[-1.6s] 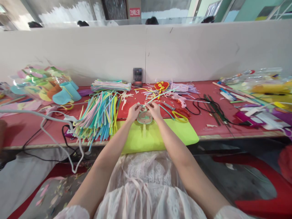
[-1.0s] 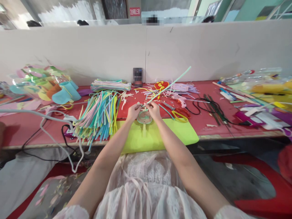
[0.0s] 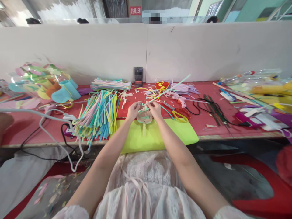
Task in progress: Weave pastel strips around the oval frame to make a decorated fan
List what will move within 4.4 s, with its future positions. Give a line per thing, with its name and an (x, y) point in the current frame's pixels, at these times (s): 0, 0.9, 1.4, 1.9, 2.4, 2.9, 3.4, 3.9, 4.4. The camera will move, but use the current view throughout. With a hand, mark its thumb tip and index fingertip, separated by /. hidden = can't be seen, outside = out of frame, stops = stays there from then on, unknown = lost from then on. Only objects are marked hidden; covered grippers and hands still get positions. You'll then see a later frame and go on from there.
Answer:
mint green pipe cleaner strip: (167, 91) (160, 85) (166, 95) (156, 93) (161, 98) (165, 100) (154, 91) (158, 96) (155, 88)
left hand: (140, 106)/(142, 103) (141, 106)/(143, 106) (141, 105)/(141, 107) (142, 109)/(142, 111) (141, 105)/(142, 108) stops

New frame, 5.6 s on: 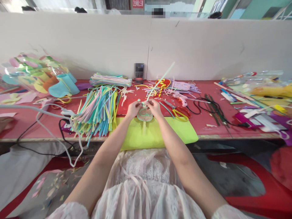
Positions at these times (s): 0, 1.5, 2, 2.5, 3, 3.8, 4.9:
mint green pipe cleaner strip: (158, 84) (162, 91) (159, 94) (161, 94) (154, 86) (162, 97) (162, 88)
right hand: (147, 102)/(147, 103) (145, 103)/(144, 105) (146, 102)/(146, 103) (146, 102)/(145, 103) (147, 102)/(146, 103) (147, 101)/(145, 101) (143, 109)/(143, 108)

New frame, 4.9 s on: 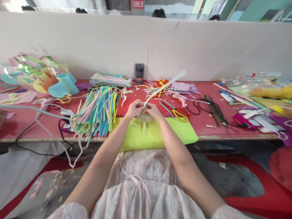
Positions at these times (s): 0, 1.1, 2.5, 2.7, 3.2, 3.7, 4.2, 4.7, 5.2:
mint green pipe cleaner strip: (162, 88) (125, 89) (121, 91) (123, 93) (120, 93) (127, 90) (131, 85) (127, 87) (130, 93)
left hand: (145, 107)/(144, 106) (142, 103)/(140, 102) (141, 102)/(140, 105) (141, 102)/(140, 104) (141, 104)/(141, 105) (142, 103)/(141, 105) (141, 106)/(141, 107) stops
right hand: (143, 109)/(142, 108) (144, 105)/(144, 105) stops

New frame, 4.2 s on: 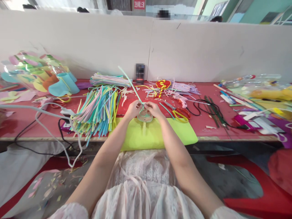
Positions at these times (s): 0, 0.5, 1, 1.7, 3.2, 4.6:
mint green pipe cleaner strip: (132, 85) (128, 87) (131, 93) (132, 92) (145, 87) (162, 100)

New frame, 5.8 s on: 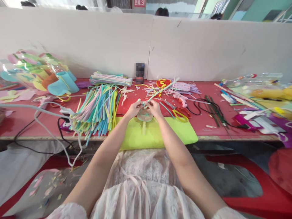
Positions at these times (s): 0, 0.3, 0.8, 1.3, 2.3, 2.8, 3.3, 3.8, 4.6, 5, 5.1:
mint green pipe cleaner strip: (161, 92) (164, 91) (161, 91) (161, 91) (162, 90) (163, 91) (163, 91) (163, 90) (165, 95) (162, 99) (162, 100)

